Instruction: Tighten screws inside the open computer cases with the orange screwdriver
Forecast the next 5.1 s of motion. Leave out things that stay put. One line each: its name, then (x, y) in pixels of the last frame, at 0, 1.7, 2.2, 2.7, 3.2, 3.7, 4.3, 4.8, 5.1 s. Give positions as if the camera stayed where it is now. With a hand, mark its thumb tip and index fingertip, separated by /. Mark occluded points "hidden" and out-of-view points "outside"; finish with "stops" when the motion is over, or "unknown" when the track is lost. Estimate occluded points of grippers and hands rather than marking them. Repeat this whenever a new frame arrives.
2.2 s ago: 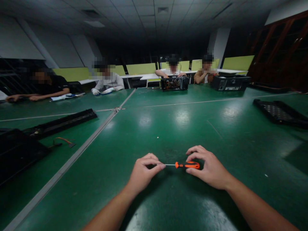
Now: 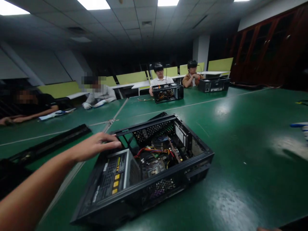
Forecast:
orange and black screwdriver: hidden hidden (172, 113) (150, 134) (150, 135) (148, 138) (151, 151) (148, 155) (145, 157)
open black computer case with silver power supply: (147, 168) (155, 164) (146, 164) (140, 169) (138, 168) (138, 169) (138, 168) (137, 169) (136, 169)
left hand: (152, 151)/(153, 141) (149, 184)/(159, 158) (106, 152)/(111, 140) (93, 166)/(108, 158) (93, 164)/(108, 158) stops

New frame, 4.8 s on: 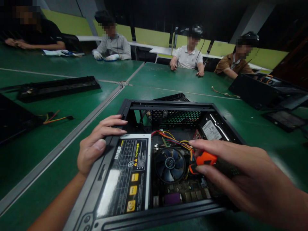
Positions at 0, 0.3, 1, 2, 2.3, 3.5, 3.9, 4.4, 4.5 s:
orange and black screwdriver: (201, 162) (198, 166) (163, 179) (166, 130) (165, 131) (271, 223) hidden hidden hidden
open black computer case with silver power supply: (165, 166) (167, 165) (172, 160) (173, 157) (174, 156) (160, 147) (86, 126) (15, 109) (15, 109)
left hand: (106, 140)/(125, 136) (106, 142)/(125, 137) (106, 142)/(125, 138) (106, 143)/(124, 139) (107, 142)/(124, 139) (173, 195)/(174, 162) (117, 103)/(106, 89) (175, 141)/(172, 135) (176, 142)/(174, 138)
right hand: (207, 169)/(192, 150) (209, 175)/(188, 152) (181, 185)/(152, 171) (169, 133)/(156, 122) (165, 137)/(155, 126) (251, 180)/(232, 148) unknown

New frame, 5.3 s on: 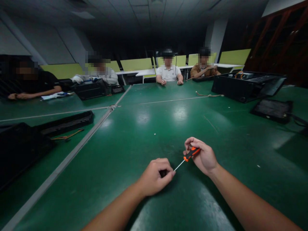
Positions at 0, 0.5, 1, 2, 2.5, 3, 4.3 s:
orange and black screwdriver: (189, 156) (173, 156) (178, 156) (177, 158) (176, 157) (173, 156) (176, 157)
left hand: (176, 172)/(173, 180) (157, 152)/(157, 157) (167, 164)/(165, 166) (169, 167)/(166, 169) (167, 163)/(164, 167) (160, 155)/(156, 161) (164, 159)/(163, 163)
right hand: (192, 144)/(188, 144) (177, 161)/(173, 155) (182, 158)/(178, 154) (180, 160)/(174, 156) (181, 160)/(175, 153) (181, 162)/(174, 154) (181, 164)/(174, 155)

